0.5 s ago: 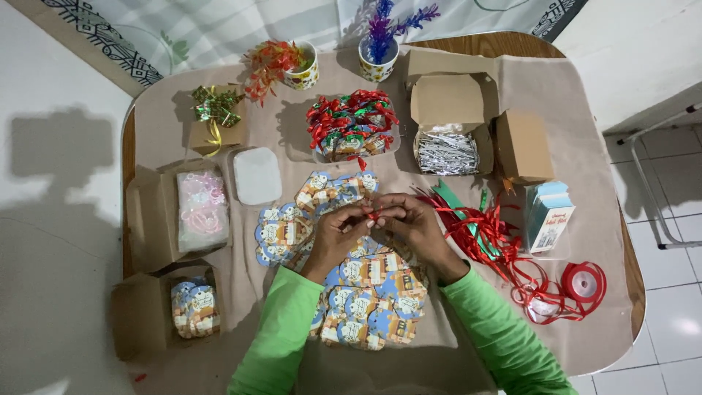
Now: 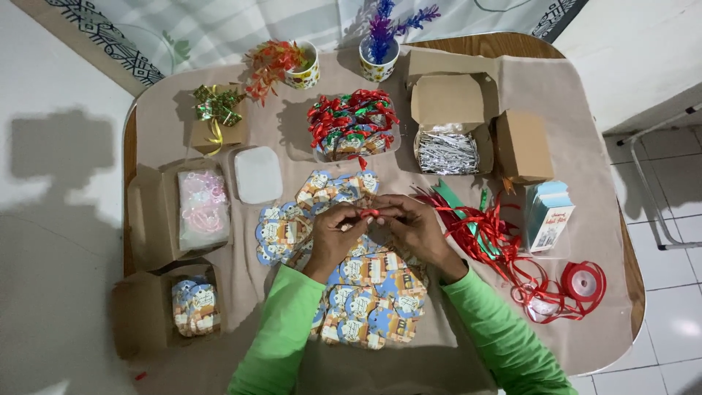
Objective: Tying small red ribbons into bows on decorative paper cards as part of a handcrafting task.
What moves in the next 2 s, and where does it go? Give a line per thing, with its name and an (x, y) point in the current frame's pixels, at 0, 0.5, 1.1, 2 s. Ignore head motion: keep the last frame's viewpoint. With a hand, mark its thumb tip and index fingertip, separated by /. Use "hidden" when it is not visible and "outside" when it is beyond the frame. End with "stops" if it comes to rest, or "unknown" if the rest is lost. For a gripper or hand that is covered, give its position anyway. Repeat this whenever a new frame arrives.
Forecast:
small red ribbon: (371, 214) (376, 218) (380, 223) (373, 228)
left hand: (369, 218)/(365, 214) (368, 222)/(366, 220) (373, 229)/(372, 224) (372, 231)/(372, 226)
right hand: (378, 220)/(375, 197) (388, 214)/(382, 196) (386, 207)/(378, 203) (374, 230)/(378, 225)

